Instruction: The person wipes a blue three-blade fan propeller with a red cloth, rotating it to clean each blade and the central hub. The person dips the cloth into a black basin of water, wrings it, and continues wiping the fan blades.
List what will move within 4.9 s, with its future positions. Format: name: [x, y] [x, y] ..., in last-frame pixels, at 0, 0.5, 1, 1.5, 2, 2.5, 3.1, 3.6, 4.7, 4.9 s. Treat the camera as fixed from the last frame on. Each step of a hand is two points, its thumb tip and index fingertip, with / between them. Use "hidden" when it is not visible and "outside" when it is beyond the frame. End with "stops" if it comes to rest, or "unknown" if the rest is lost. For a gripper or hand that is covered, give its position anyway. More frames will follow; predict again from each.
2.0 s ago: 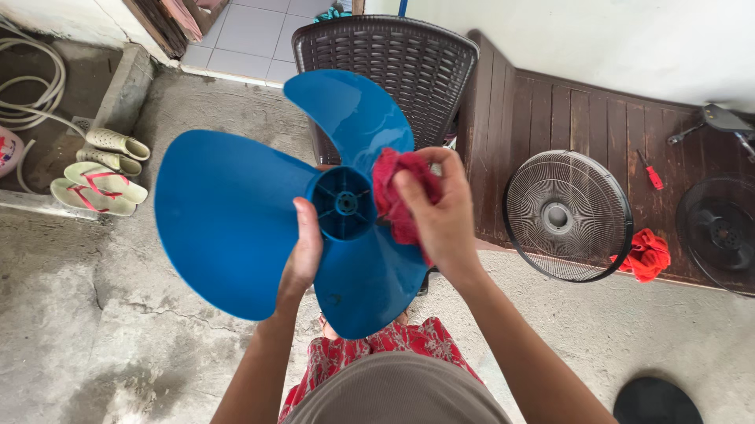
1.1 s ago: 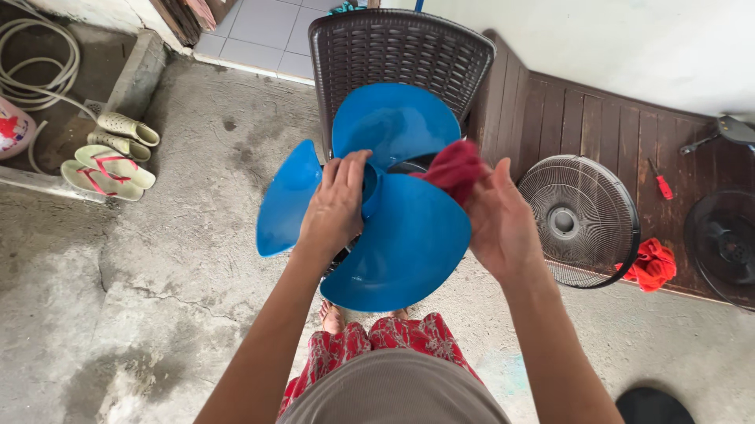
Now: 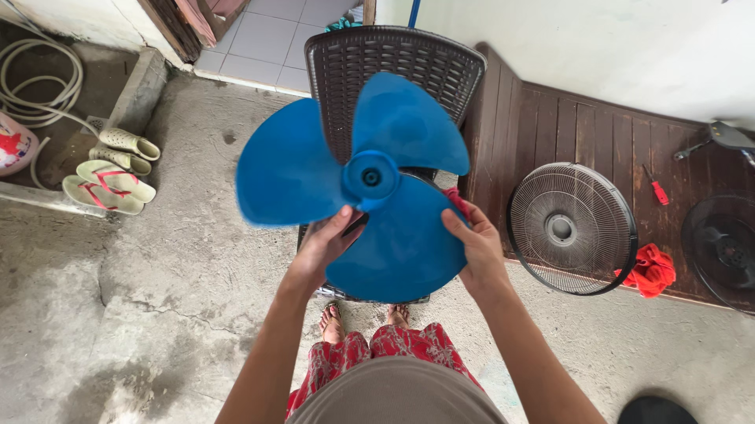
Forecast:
blue three-blade fan propeller: [370, 179] [338, 190] [351, 202] [340, 194] [331, 188] [329, 178] [315, 166] [374, 174] [391, 126] [392, 132]
dark red cloth: [455, 200] [453, 178] [371, 211] [358, 219] [358, 226] [343, 234] [411, 195] [450, 205] [448, 220] [447, 225]
left hand: [346, 213]/[348, 204] [339, 206]/[336, 187] [359, 228]/[362, 210] [341, 201]/[345, 188] [333, 189]/[334, 180] [339, 184]/[338, 180] [316, 174]/[311, 163] [365, 228]/[363, 193] [372, 197]/[354, 184] [373, 199]/[352, 187]
right hand: [447, 213]/[448, 204] [464, 174]/[466, 159] [371, 210]/[369, 191] [363, 211]/[371, 200] [347, 226]/[355, 214] [333, 236]/[341, 225] [412, 190]/[419, 178] [447, 172]/[443, 169] [459, 188]/[458, 184] [458, 195]/[459, 189]

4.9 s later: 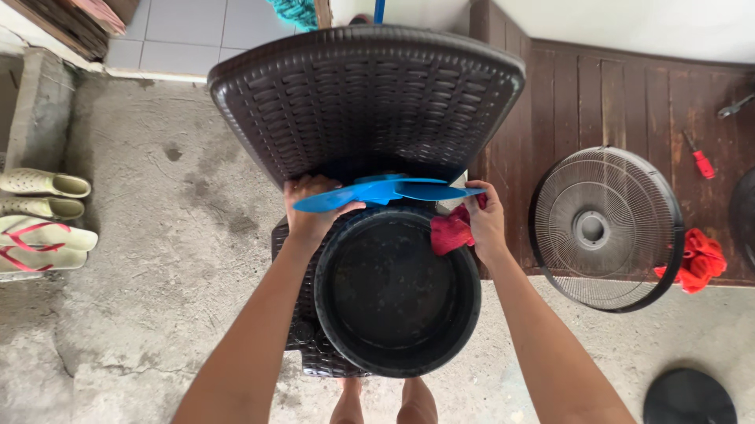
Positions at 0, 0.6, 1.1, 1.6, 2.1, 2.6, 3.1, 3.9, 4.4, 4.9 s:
blue three-blade fan propeller: [377, 192] [385, 172] [380, 90] stops
dark red cloth: [453, 230] [449, 226] [399, 243] [392, 229] [380, 225] [400, 233] [390, 241] [385, 271] [377, 250] [364, 240]
left hand: [362, 209]/[336, 193] [337, 191]/[318, 181] [376, 239]/[372, 236] [369, 227]/[370, 218] [370, 204]/[380, 220] [378, 240]/[380, 238] [368, 219]/[364, 218] [372, 229]/[391, 240] [369, 262]/[354, 232] [352, 226]/[370, 223]
right hand: [466, 193]/[466, 185] [463, 193]/[477, 188] [418, 223]/[418, 212] [406, 230]/[415, 206] [367, 220]/[374, 228] [409, 207]/[421, 194] [427, 228]/[433, 214] [381, 218]/[385, 240] [392, 248]/[402, 231] [362, 236]/[362, 236]

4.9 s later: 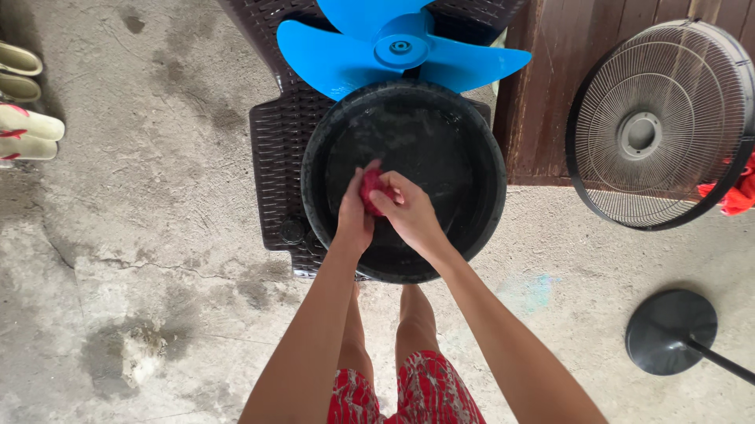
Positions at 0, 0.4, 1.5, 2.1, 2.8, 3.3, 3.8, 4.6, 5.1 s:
blue three-blade fan propeller: [401, 46] [401, 46] [401, 46] [401, 46] [401, 46] [401, 46] [401, 46] [334, 229] outside
dark red cloth: [374, 191] [397, 198] [414, 171] [407, 173] [399, 175] [399, 214] [390, 265] [440, 270] [446, 348]
left hand: [357, 172]/[378, 163] [389, 168]/[396, 149] [424, 174]/[418, 181] [411, 159]/[405, 183] [391, 153]/[406, 175] [338, 191]/[373, 178] [504, 361]/[517, 315] [294, 185]/[285, 178] [375, 333]/[373, 315]
right hand: [373, 194]/[372, 191] [427, 160]/[409, 157] [384, 205]/[395, 214] [374, 211]/[383, 221] [390, 210]/[398, 206] [444, 203]/[433, 204] [445, 277]/[418, 269] [435, 295]/[435, 277] [413, 347]/[425, 326]

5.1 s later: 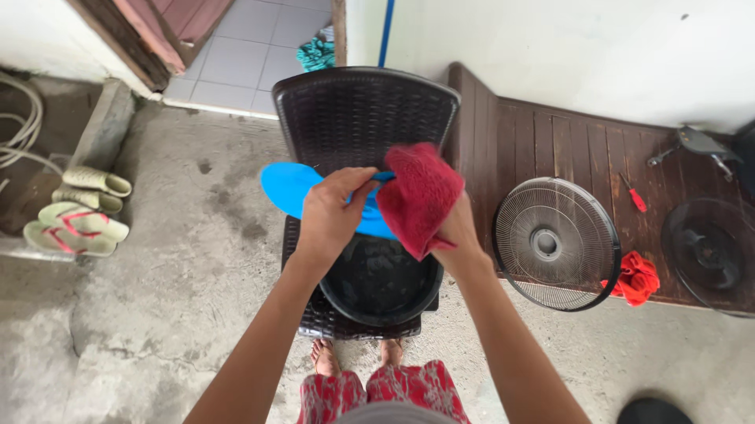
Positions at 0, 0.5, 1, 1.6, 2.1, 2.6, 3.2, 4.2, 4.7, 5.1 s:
blue three-blade fan propeller: [360, 203] [408, 209] [441, 203] [385, 179] [370, 155] [378, 155] [375, 125] [379, 133] [381, 128] [343, 123]
dark red cloth: [419, 197] [530, 176] [580, 123] [464, 139] [400, 201] [432, 208] [487, 199] [422, 185] [420, 188] [472, 158]
left hand: [373, 184]/[373, 170] [372, 220]/[360, 220] [400, 247]/[379, 232] [358, 211]/[365, 204] [355, 205]/[367, 196] [358, 200]/[361, 184] [345, 182]/[358, 178] [361, 193]/[364, 181] [378, 201]/[372, 178] [324, 172]/[327, 155]
right hand: [398, 207]/[405, 168] [524, 145]/[519, 140] [571, 106]/[569, 111] [445, 175]/[464, 144] [374, 226]/[377, 188] [410, 218]/[409, 195] [468, 198]/[472, 170] [407, 195]/[397, 171] [414, 178]/[408, 158] [449, 191]/[444, 171]

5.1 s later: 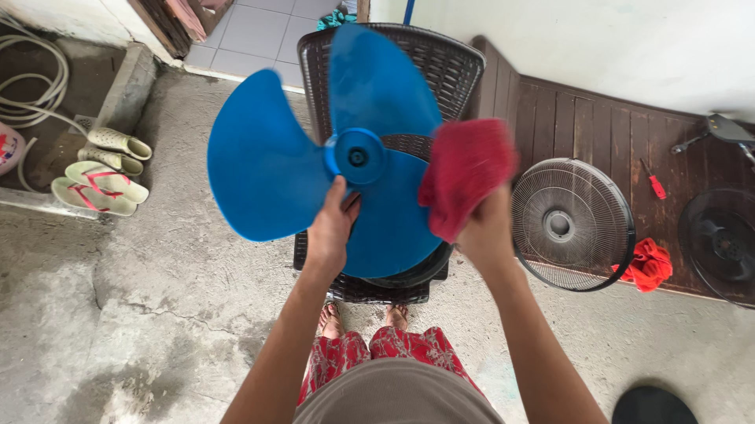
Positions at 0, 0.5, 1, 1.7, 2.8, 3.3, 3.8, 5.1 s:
blue three-blade fan propeller: [356, 157] [356, 150] [370, 160] [377, 136] [351, 193] [369, 197] [378, 208] [372, 199]
dark red cloth: [467, 171] [417, 193] [423, 195] [481, 170] [412, 160] [444, 171] [436, 147] [459, 191]
left hand: [339, 179]/[342, 172] [340, 182]/[343, 168] [337, 180]/[346, 172] [351, 205]/[361, 177] [342, 202]/[354, 193] [366, 209]/[370, 194] [373, 223]/[375, 191] [375, 215]/[373, 203]
right hand: [447, 201]/[443, 182] [372, 225]/[381, 185] [402, 184]/[406, 172] [483, 148]/[470, 163] [398, 238]/[390, 224] [419, 211]/[410, 189] [407, 148]/[420, 120] [421, 186]/[405, 192]

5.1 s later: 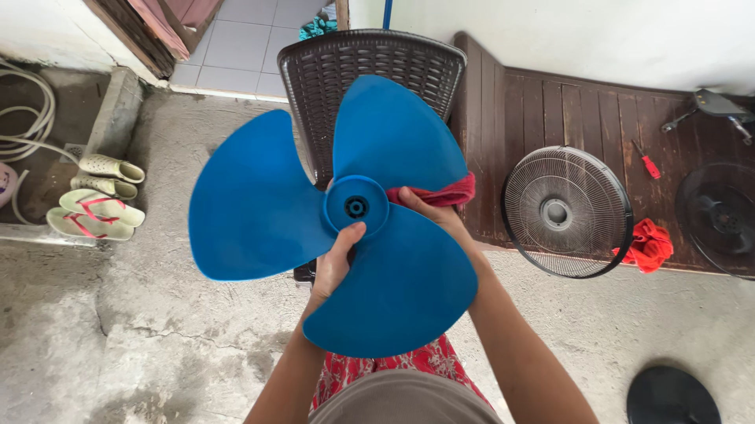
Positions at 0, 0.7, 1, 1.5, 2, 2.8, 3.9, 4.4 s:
blue three-blade fan propeller: [355, 207] [333, 206] [367, 226] [355, 232] [360, 223] [346, 213] [347, 208] [344, 207]
dark red cloth: [442, 193] [408, 158] [398, 161] [424, 161] [480, 157] [369, 217] [369, 287] [376, 260]
left hand: [358, 224]/[357, 211] [332, 219]/[344, 211] [359, 236]/[367, 231] [350, 245]/[358, 231] [362, 233]/[360, 209] [338, 220]/[339, 178] [348, 228]/[325, 175] [337, 220]/[329, 187]
right hand: [403, 191]/[390, 197] [428, 198]/[415, 205] [376, 187]/[363, 154] [423, 138]/[427, 140] [499, 142]/[481, 145] [371, 235]/[370, 233] [359, 249]/[372, 228] [373, 233]/[374, 216]

